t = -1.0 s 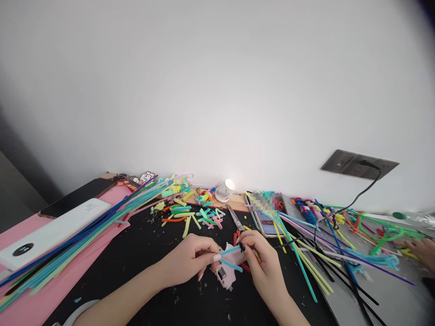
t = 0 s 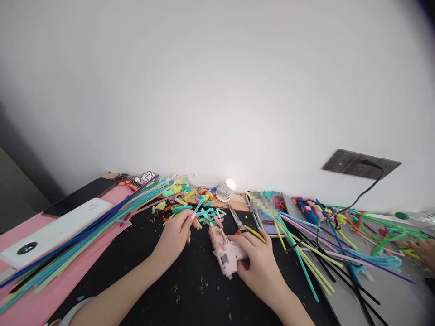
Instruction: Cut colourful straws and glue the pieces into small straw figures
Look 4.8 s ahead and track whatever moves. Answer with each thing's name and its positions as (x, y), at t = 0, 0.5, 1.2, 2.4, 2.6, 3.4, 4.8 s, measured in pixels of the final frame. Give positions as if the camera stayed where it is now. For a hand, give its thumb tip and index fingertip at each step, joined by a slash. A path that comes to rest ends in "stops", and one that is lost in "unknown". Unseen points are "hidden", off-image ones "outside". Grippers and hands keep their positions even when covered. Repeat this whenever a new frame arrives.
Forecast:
pink hot glue gun: (228, 252) (238, 244) (238, 243) (241, 239) (242, 238) (244, 236) (226, 263)
short light blue fuzzy straw piece: (198, 207) (212, 220) (214, 219) (213, 216) (213, 216) (212, 214) (228, 247)
left hand: (195, 215)/(196, 227) (200, 223)/(204, 236) (201, 227)/(207, 239) (199, 224)/(204, 236) (198, 224)/(203, 235) (198, 222)/(202, 234) (214, 244)/(211, 268)
right hand: (249, 263)/(229, 243) (238, 251)/(236, 251) (237, 251)/(239, 257) (241, 249)/(235, 233) (241, 248)/(235, 233) (243, 243)/(238, 232) (237, 250)/(236, 240)

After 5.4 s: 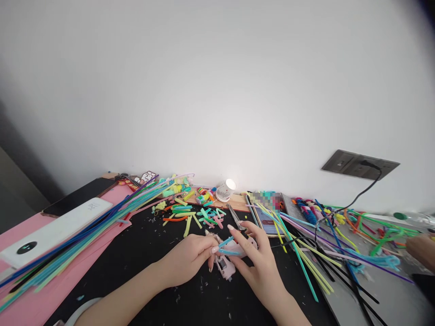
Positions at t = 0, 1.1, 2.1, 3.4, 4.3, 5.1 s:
short light blue fuzzy straw piece: (228, 247) (229, 250) (227, 248) (224, 254) (226, 252) (205, 212)
left hand: (215, 244)/(211, 269) (214, 246)/(211, 263) (216, 241)/(215, 262) (217, 253)/(222, 253) (214, 249)/(221, 252) (194, 217)/(199, 221)
right hand: (237, 250)/(231, 229) (237, 251)/(230, 248) (238, 250)/(230, 247) (235, 257)/(225, 255) (235, 253)/(226, 248) (247, 242)/(244, 252)

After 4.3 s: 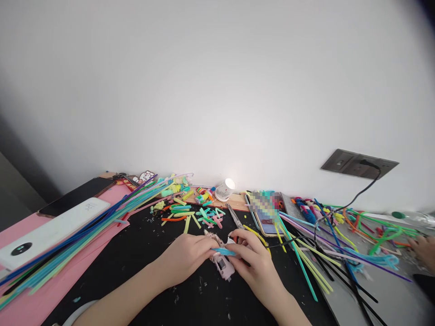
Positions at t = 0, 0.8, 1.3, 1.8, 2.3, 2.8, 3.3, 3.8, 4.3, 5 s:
pink hot glue gun: (224, 263) (224, 263) (226, 257) (281, 216) (320, 224) (307, 232) (303, 238) stops
short light blue fuzzy straw piece: (225, 252) (204, 212) (205, 213) (206, 214) (207, 215) (208, 217) (221, 243) (219, 246) (219, 246) (218, 241)
left hand: (213, 249)/(220, 252) (193, 216)/(198, 221) (194, 218)/(199, 220) (195, 218)/(200, 221) (197, 220)/(201, 222) (198, 222)/(203, 225) (212, 242)/(217, 247) (213, 244)/(217, 251) (213, 244)/(217, 250) (211, 241)/(214, 246)
right hand: (234, 253)/(225, 248) (246, 242)/(244, 251) (248, 256)/(234, 242) (284, 226)/(288, 214) (330, 244)/(329, 228) (321, 237)/(311, 224) (229, 246)/(222, 237) (228, 246)/(218, 240) (229, 246)/(219, 242) (228, 245)/(221, 231)

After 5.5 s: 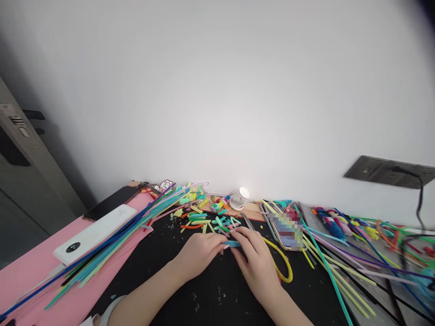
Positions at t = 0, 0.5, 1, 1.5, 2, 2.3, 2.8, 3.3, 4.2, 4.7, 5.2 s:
short light blue fuzzy straw piece: (232, 244) (232, 247) (231, 250) (234, 252) (232, 254) (233, 253) (231, 253) (230, 252) (231, 251) stops
left hand: (224, 244)/(227, 247) (226, 247)/(228, 249) (226, 252)/(229, 252) (228, 253)/(229, 254) (228, 254)/(230, 256) (228, 255)/(229, 256) (228, 254)/(231, 253) (228, 254)/(232, 253) (227, 252)/(229, 253) (227, 251)/(230, 253) (226, 249)/(228, 251)
right hand: (237, 248)/(230, 234) (243, 250)/(236, 244) (245, 251)/(236, 247) (243, 252)/(235, 246) (242, 254)/(234, 253) (242, 255)/(232, 246) (243, 255)/(235, 253) (241, 257)/(234, 255) (243, 254)/(237, 253) stops

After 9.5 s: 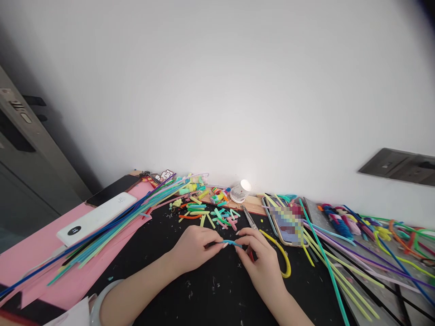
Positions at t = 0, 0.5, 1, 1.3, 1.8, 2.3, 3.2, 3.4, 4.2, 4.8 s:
short light blue fuzzy straw piece: (230, 242) (230, 239) (229, 236) (228, 239) (213, 205) (206, 210) (204, 210) (204, 210) hidden hidden
left hand: (224, 244)/(222, 247) (220, 238)/(224, 242) (220, 237)/(221, 240) (220, 236)/(223, 241) (200, 207)/(202, 209) (197, 210)/(202, 209) (195, 210)/(201, 211) (193, 209)/(200, 210) (191, 211)/(198, 211) (200, 213)/(200, 210)
right hand: (240, 246)/(237, 247) (243, 244)/(239, 248) (243, 242)/(240, 247) (241, 244)/(238, 247) (245, 242)/(239, 238) (244, 242)/(245, 251) (240, 240)/(237, 247) (239, 243)/(245, 254) (245, 239)/(247, 250) (243, 239)/(247, 250)

